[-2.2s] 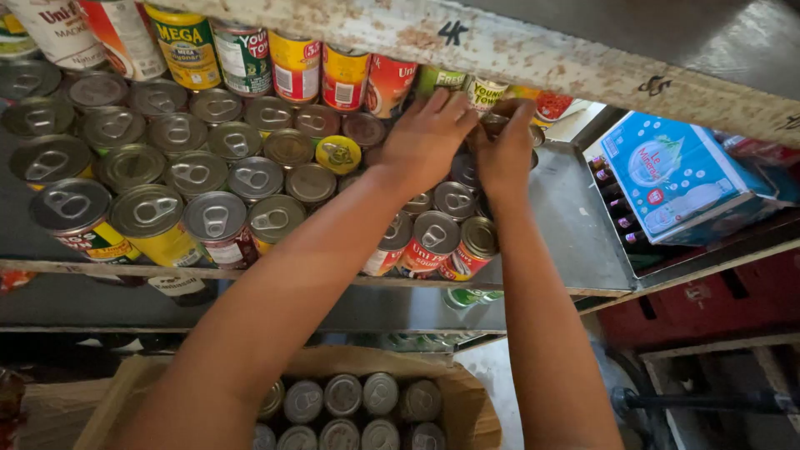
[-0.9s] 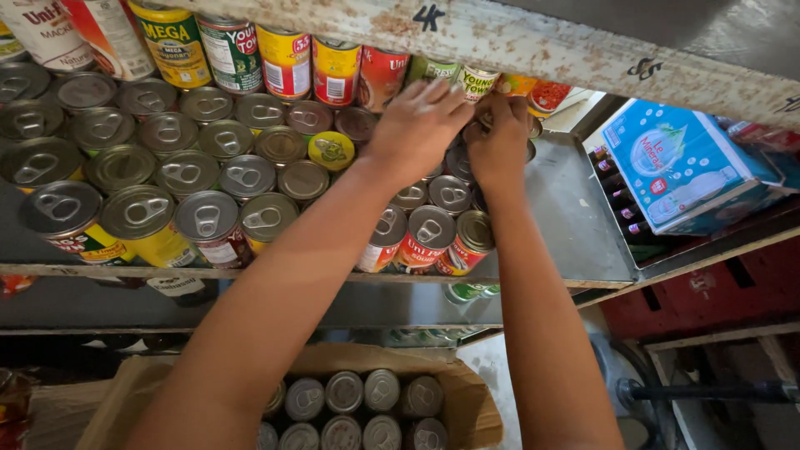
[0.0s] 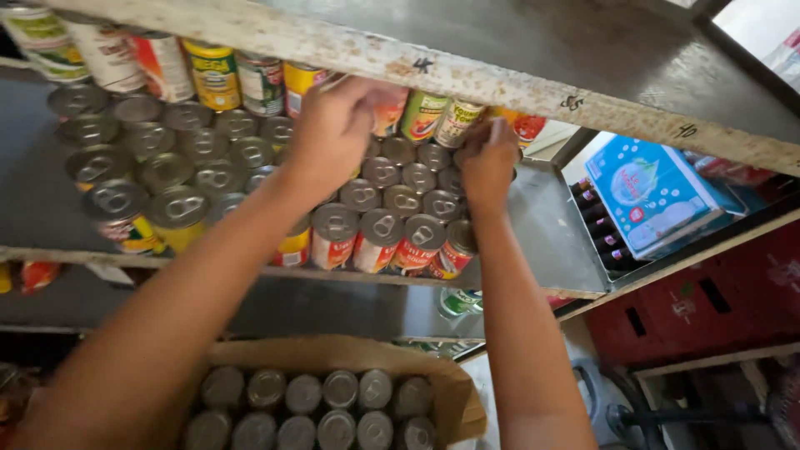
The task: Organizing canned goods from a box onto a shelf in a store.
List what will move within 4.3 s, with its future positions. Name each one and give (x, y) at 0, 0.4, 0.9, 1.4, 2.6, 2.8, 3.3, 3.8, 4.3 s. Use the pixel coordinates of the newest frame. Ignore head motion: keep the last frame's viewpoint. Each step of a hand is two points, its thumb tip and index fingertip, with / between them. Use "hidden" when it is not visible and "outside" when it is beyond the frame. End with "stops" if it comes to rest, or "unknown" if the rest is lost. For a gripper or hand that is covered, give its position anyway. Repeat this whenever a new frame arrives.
red Young's Town can: (376, 431) (376, 431) (376, 431) (382, 443) (416, 177) (422, 170) (504, 124) (505, 120) (497, 123)
red Young's Town can: (419, 436) (419, 436) (419, 436) outside (498, 212) (498, 210) (551, 138) (530, 129) (525, 128)
left hand: (365, 105)/(392, 90) (282, 345)/(303, 339) outside/(363, 426) outside/(384, 428) (425, 193)/(397, 136) (429, 204)/(400, 146) (500, 149)/(488, 107) (493, 135)/(513, 106) (484, 164)/(497, 141)
right hand: (476, 141)/(481, 132) (489, 175)/(485, 172) (427, 433)/(424, 407) outside/(411, 419) (479, 224)/(530, 181) (478, 241)/(514, 209) (535, 156)/(562, 140) (514, 145)/(547, 121) (511, 144)/(548, 133)

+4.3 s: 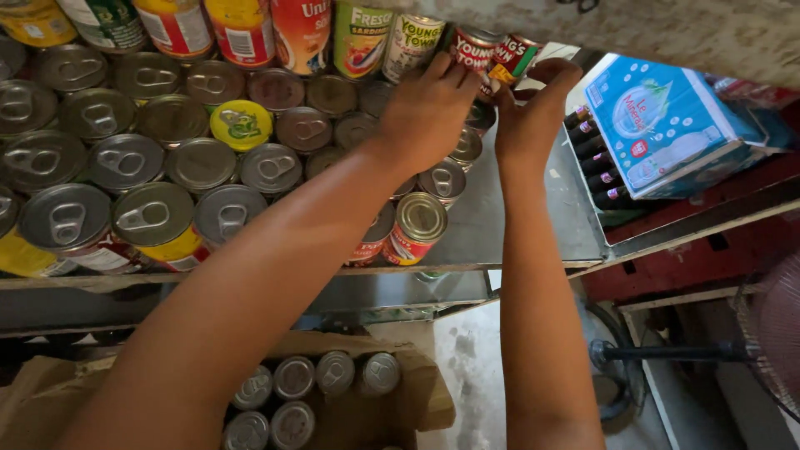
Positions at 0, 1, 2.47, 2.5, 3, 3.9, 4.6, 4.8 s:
red Young's Town can: (474, 53) (481, 53) hidden hidden hidden (417, 67) stops
red Young's Town can: (511, 59) (514, 68) hidden hidden hidden (458, 70) stops
green and yellow Young's Town can: (246, 432) (246, 432) (231, 430) (231, 430) (235, 442) outside outside outside
left hand: (458, 111)/(474, 78) (461, 103)/(475, 87) outside/(202, 408) outside/(209, 407) outside/(216, 430) outside/(51, 443) outside outside
right hand: (496, 79)/(546, 64) (502, 95)/(529, 83) outside/(227, 414) outside/(228, 414) outside/(233, 425) outside/(173, 432) outside outside

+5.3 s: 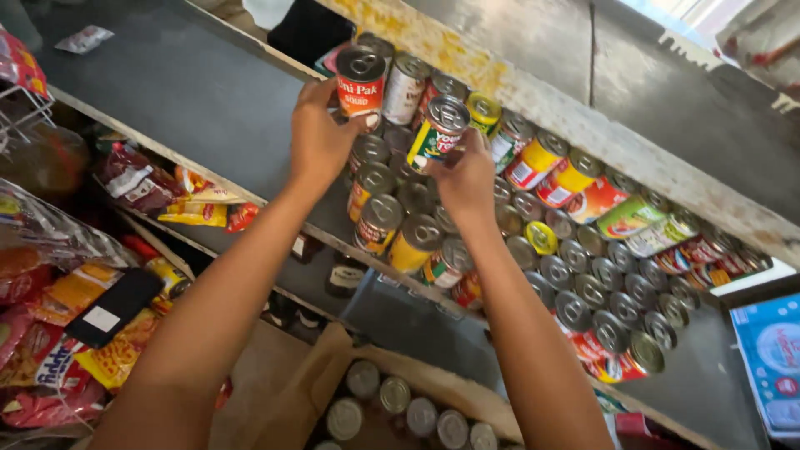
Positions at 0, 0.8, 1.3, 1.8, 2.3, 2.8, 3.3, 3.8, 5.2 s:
orange Uni Pak squid can: (360, 85) (372, 92) (369, 91) (368, 92) (373, 103) stops
green and yellow Young's Town can: (438, 132) (406, 115) stops
yellow and red 555 can: (394, 395) (394, 395) (394, 395) (394, 395) (394, 395) (394, 395) hidden hidden (460, 393)
white Young's Town can: outside outside outside outside outside outside outside outside (456, 443)
left hand: (371, 121)/(347, 80) (373, 124)/(352, 88) (364, 127)/(350, 92) (362, 127)/(345, 91) (351, 125)/(336, 95) (415, 248)/(415, 206) (461, 410)/(472, 388) (398, 408)/(418, 385) (434, 411)/(449, 359)
right hand: (427, 164)/(453, 140) (404, 144)/(427, 136) (401, 141)/(415, 141) (401, 140)/(416, 135) (403, 139)/(420, 137) (508, 171)/(515, 175) (484, 419)/(489, 411) outside outside/(468, 418)

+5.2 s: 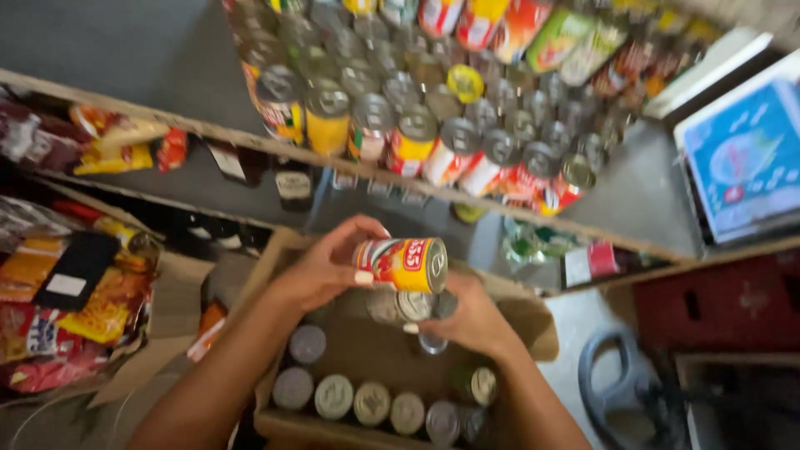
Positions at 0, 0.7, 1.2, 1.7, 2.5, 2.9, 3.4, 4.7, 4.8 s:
yellow and red 555 can: (400, 264) (336, 49) (329, 25) outside outside outside outside hidden hidden
white Young's Town can: (402, 305) (431, 94) (393, 61) (377, 9) (369, 6) (366, 3) (362, 0) hidden hidden
left hand: (368, 280)/(379, 234) (349, 91)/(316, 26) (332, 68)/(304, 10) (332, 45)/outside (344, 53)/(328, 19) (336, 58)/(320, 11) (328, 64)/(330, 20) (416, 151)/(426, 128) (452, 234)/(466, 220)
right hand: (415, 328)/(411, 283) (438, 100)/(464, 58) (395, 93)/(425, 53) (374, 47)/(405, 6) (372, 49)/(385, 44) (373, 48)/(377, 38) (367, 49)/(370, 40) (520, 283)/(520, 281) (517, 295)/(517, 291)

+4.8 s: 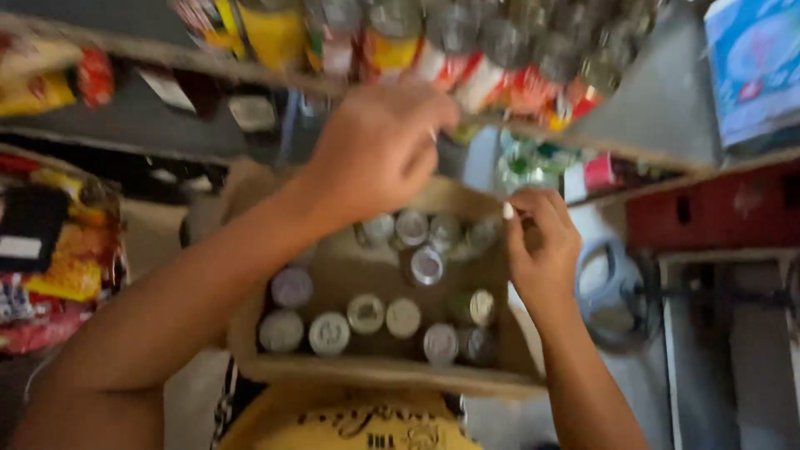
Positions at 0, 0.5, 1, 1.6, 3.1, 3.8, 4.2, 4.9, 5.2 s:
red Young's Town can with green patch: (425, 265) (424, 263) (424, 257) (547, 228) outside outside outside outside outside
dark red Young's Town can: (376, 230) hidden hidden (408, 223) outside outside outside stops
left hand: (428, 142)/(444, 121) (370, 235)/(390, 216) (379, 227)/(386, 213) (394, 249)/(415, 210) outside outside outside outside outside
right hand: (509, 207)/(508, 203) (425, 275)/(439, 241) (444, 272)/(443, 226) (557, 259)/(518, 197) outside outside outside outside outside

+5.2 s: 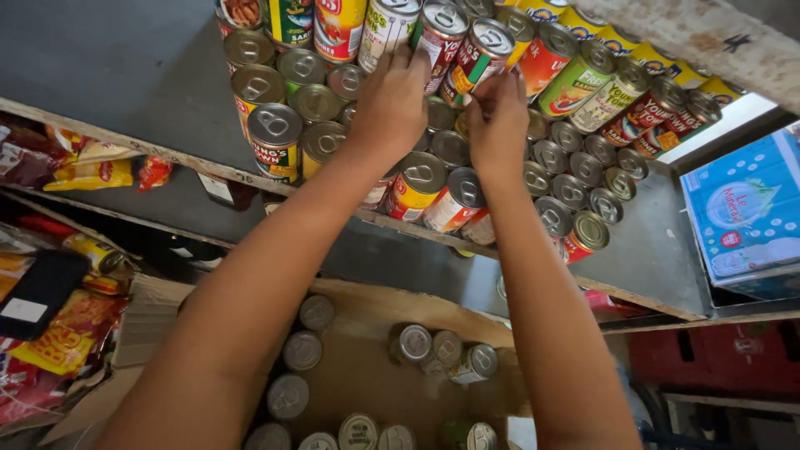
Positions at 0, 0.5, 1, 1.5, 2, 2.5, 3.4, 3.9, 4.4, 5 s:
red Young's Town can: (411, 342) (411, 342) (424, 347) (442, 353) (465, 362) (494, 189) (541, 91) (548, 67) (531, 57) (532, 55)
pale green Young's Town can: (442, 350) (442, 350) (442, 350) (449, 346) (475, 332) (529, 303) (594, 101) (576, 86) (573, 78) (575, 77)
left hand: (415, 91)/(421, 55) (448, 128)/(464, 114) (457, 339)/(469, 324) (427, 344)/(434, 337) (419, 382)/(460, 341) (500, 262)/(510, 171) (521, 124)/(521, 73) (524, 100)/(564, 67) (506, 118)/(515, 92) (504, 111)/(517, 87)
right hand: (471, 101)/(485, 92) (545, 123)/(559, 109) (499, 339)/(497, 327) (463, 352)/(472, 328) (457, 357)/(463, 334) (551, 337)/(568, 268) (560, 120)/(618, 93) (550, 122)/(602, 91) (550, 120)/(568, 114) (560, 118)/(576, 111)

